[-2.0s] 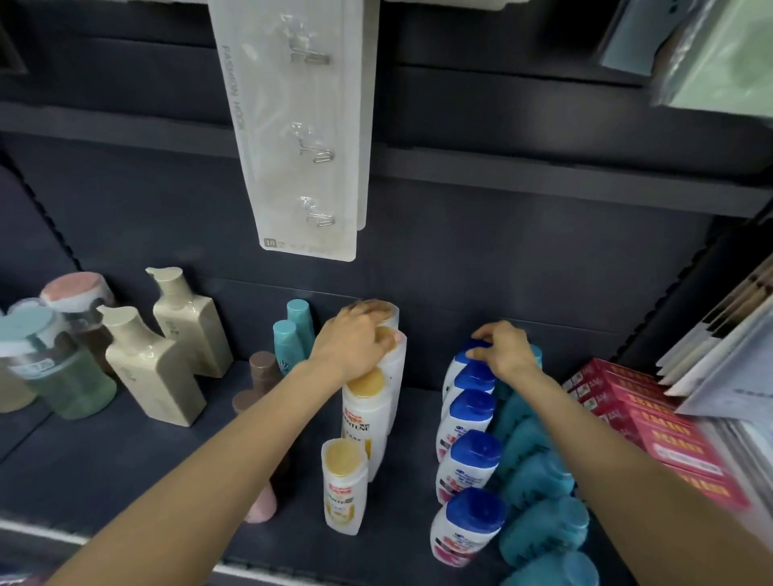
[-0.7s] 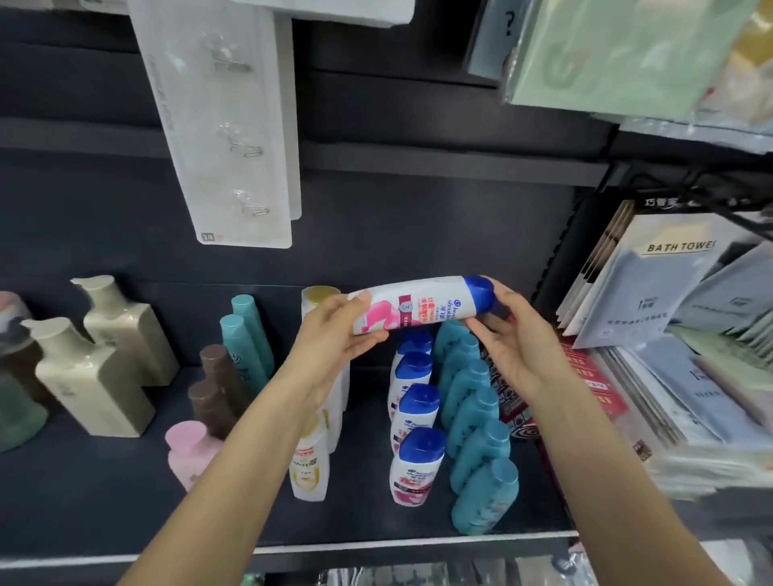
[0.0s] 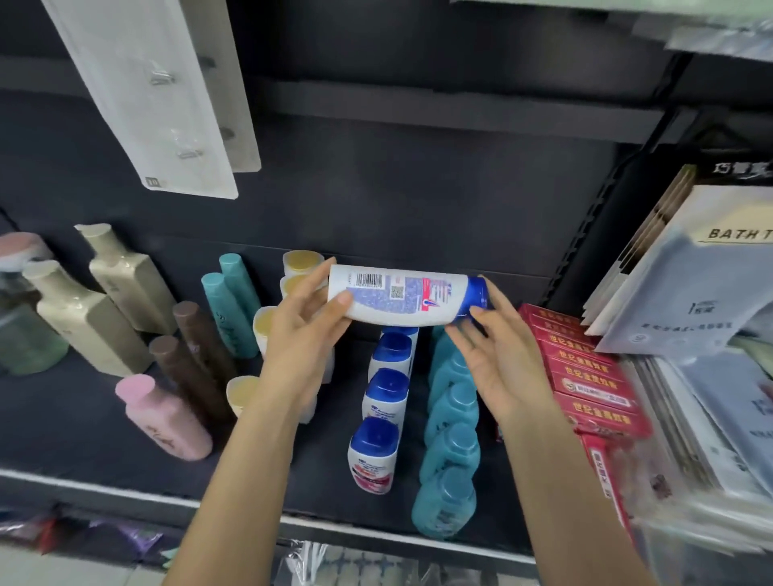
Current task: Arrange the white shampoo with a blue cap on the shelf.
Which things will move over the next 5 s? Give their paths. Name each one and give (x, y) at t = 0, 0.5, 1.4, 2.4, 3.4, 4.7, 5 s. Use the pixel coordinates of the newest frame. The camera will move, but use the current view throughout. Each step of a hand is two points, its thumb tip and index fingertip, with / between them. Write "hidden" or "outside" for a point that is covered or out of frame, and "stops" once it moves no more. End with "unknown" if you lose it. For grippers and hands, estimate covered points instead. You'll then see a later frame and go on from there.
white shampoo bottle with blue cap: (407, 296) (425, 303) (450, 268) (404, 292) (422, 298) stops
white shampoo bottle with blue cap: (400, 333) (400, 333) (400, 333) (400, 333) (403, 312) (411, 289) (411, 287)
left hand: (346, 293)/(336, 260) (348, 297)/(356, 292) (381, 285)/(391, 304) (403, 317)/(394, 310) (404, 288)/(403, 271) (340, 306)/(340, 268) (339, 297)/(341, 270)
right hand: (468, 310)/(470, 275) (479, 309)/(480, 267) (481, 260)/(487, 244) (405, 301)/(407, 284) (446, 300)/(441, 285) (479, 314)/(482, 255) (478, 309)/(475, 259)

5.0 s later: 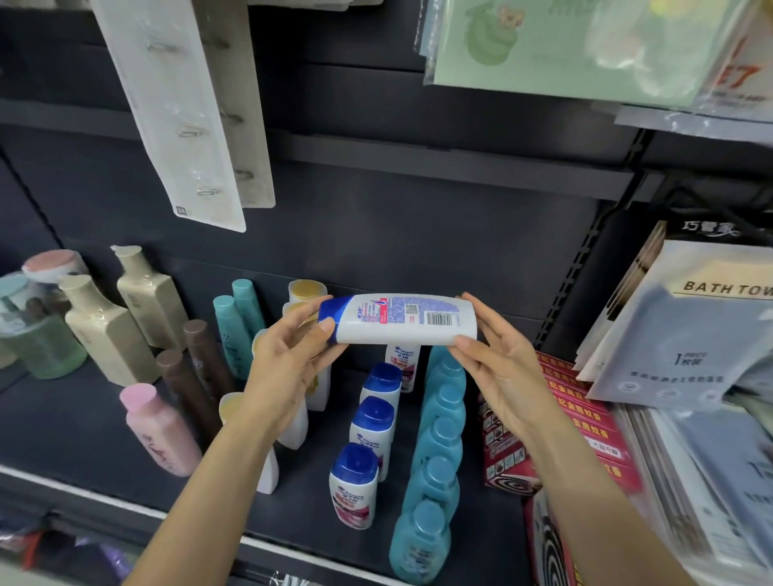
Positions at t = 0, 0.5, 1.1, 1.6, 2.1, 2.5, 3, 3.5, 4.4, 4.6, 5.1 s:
white shampoo bottle with blue cap: (399, 319) (395, 315) (387, 335) (399, 360) (406, 369) (398, 376) stops
white shampoo bottle with blue cap: (380, 387) (380, 387) (380, 387) (380, 387) (380, 387) (382, 386) (372, 352) (377, 329) (378, 332) (375, 335) (373, 342)
left hand: (329, 323)/(334, 298) (344, 314)/(340, 289) (380, 320)/(376, 294) (403, 361)/(402, 334) (407, 363)/(404, 340) (392, 392)/(396, 366) (345, 321)/(349, 297) (310, 329)/(311, 294) (298, 337)/(296, 306) (313, 345)/(304, 302) (319, 319)/(308, 305)
right hand: (456, 342)/(459, 296) (453, 312)/(440, 323) (440, 362)/(443, 338) (438, 371)/(439, 353) (438, 372)/(439, 354) (439, 370)/(439, 352) (416, 348)/(415, 347) (440, 329)/(426, 334) (437, 358)/(441, 302) (440, 349)/(435, 320) (434, 344)/(427, 357)

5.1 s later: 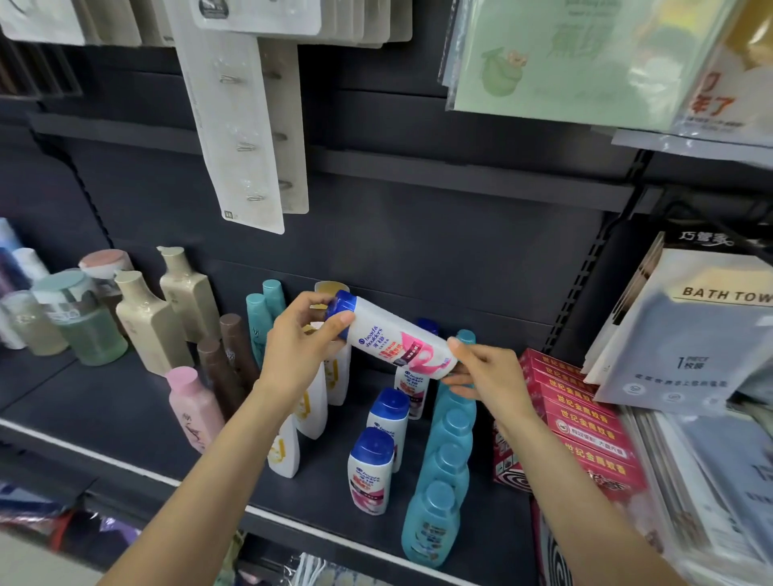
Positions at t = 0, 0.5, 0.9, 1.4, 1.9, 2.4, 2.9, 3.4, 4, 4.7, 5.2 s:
white shampoo bottle with blue cap: (393, 337) (383, 347) (392, 365) (402, 376) (370, 404) stops
white shampoo bottle with blue cap: (388, 418) (388, 418) (388, 418) (388, 418) (387, 416) (381, 396) (350, 355) (329, 378) (318, 383) (333, 369) (335, 371)
left hand: (346, 311)/(337, 299) (397, 332)/(388, 310) (409, 370)/(404, 344) (413, 384)/(410, 358) (396, 387)/(402, 376) (377, 372)/(386, 350) (278, 326)/(286, 298) (257, 374)/(261, 342) (260, 391)/(262, 343) (274, 364)/(272, 328) (321, 343)/(319, 313)
right hand: (449, 339)/(441, 351) (446, 391)/(449, 370) (447, 394)/(446, 381) (448, 387)/(447, 374) (445, 415)/(447, 394) (431, 408)/(436, 386) (407, 380)/(391, 388) (404, 393)/(401, 366) (393, 419)/(409, 361) (422, 371)/(409, 373) (420, 421)/(430, 405)

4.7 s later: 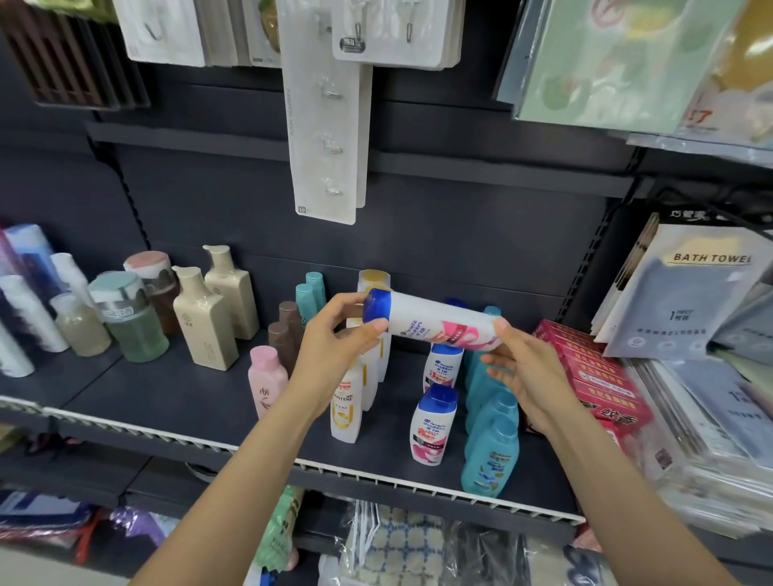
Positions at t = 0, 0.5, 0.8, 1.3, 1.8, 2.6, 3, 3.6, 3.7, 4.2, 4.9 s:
white shampoo bottle with blue cap: (432, 321) (429, 327) (435, 350) (444, 373) stops
white shampoo bottle with blue cap: (432, 425) (432, 425) (432, 425) (432, 425) (432, 425) (427, 410) (420, 366) (432, 374) (430, 373) (433, 372) (425, 372)
left hand: (385, 320)/(377, 294) (408, 307)/(401, 285) (440, 338)/(436, 315) (450, 375)/(449, 351) (449, 360)/(443, 346) (424, 394)/(420, 370) (379, 363)/(369, 338) (373, 387)/(372, 359) (372, 395)/(371, 360) (375, 393)/(371, 361) (384, 355)/(375, 332)
right hand: (493, 322)/(477, 328) (480, 371)/(483, 360) (492, 392)/(492, 375) (491, 397)/(491, 389) (493, 393)/(491, 381) (489, 432)/(491, 407) (477, 374)/(462, 399) (485, 380)/(475, 347) (485, 389)/(477, 345) (486, 389)/(483, 329) (478, 376)/(479, 378)

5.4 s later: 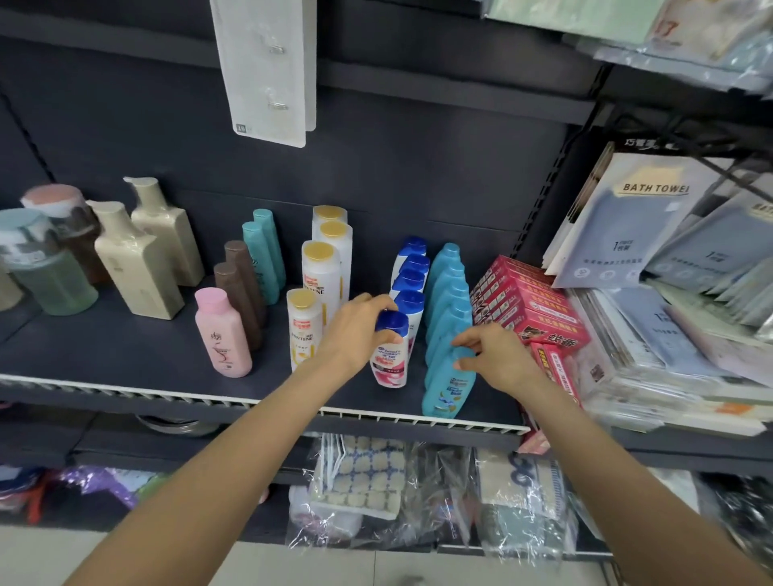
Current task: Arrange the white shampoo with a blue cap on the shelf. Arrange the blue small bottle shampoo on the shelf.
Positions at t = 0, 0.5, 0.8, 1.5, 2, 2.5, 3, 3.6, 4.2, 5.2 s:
white shampoo bottle with blue cap: (389, 350) (401, 361) stops
small teal-blue shampoo bottle: (448, 384) (448, 382) (453, 368) (493, 304) (485, 277) (476, 275) (484, 304) (456, 382) stops
small teal-blue shampoo bottle: (447, 340) (447, 340) (447, 340) (447, 340) (447, 340) (447, 340) (447, 340) (447, 340) (460, 336) (499, 266)
left hand: (400, 334)/(395, 308) (415, 341)/(408, 314) (416, 340)/(408, 302) (444, 287)/(451, 314) (456, 296)/(447, 244) (412, 271)/(416, 269) (414, 310)/(410, 311) (414, 336)/(411, 319) (414, 335)/(410, 317) (461, 255)/(451, 283)
right hand: (455, 361)/(452, 339) (451, 365)/(450, 343) (464, 341)/(464, 322) (565, 284)/(550, 269) (546, 285)/(532, 264) (553, 263)/(535, 230) (512, 272)/(518, 259) (458, 372)/(465, 352) (475, 333)/(473, 313) (563, 233)/(564, 222)

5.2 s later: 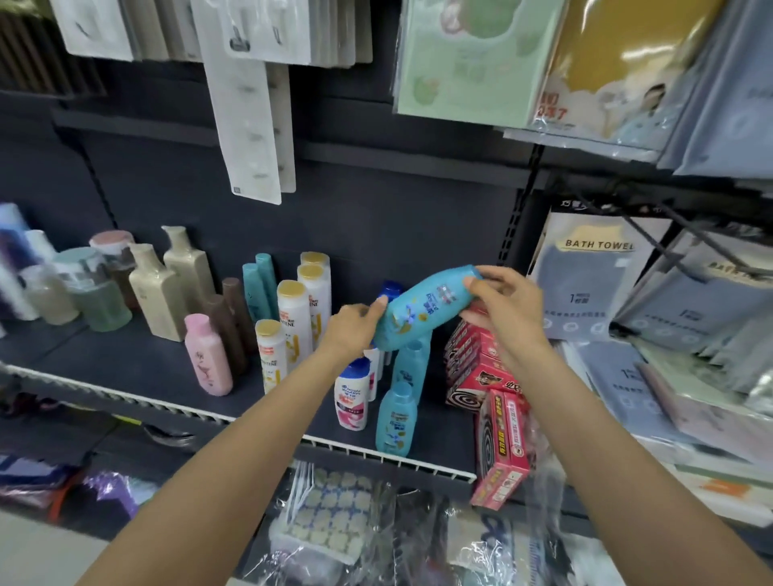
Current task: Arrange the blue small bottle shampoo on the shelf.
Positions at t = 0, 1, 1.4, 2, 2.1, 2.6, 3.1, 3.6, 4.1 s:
small teal-blue shampoo bottle: (425, 308) (426, 294) (412, 293) (410, 309) (411, 310) (430, 315) (407, 361) (403, 377) (404, 376)
left hand: (387, 297)/(384, 321) (395, 319)/(399, 263) (356, 280)/(358, 291) (360, 296)/(362, 313) (362, 302)/(363, 314) (368, 359)/(367, 329) (360, 362)/(363, 352) stops
right hand: (464, 281)/(468, 271) (471, 313)/(467, 294) (462, 302)/(457, 285) (460, 293)/(456, 307) (458, 294)/(456, 305) (458, 292)/(463, 282) (412, 348)/(407, 328) (403, 378)/(398, 355) (407, 354)/(407, 336)

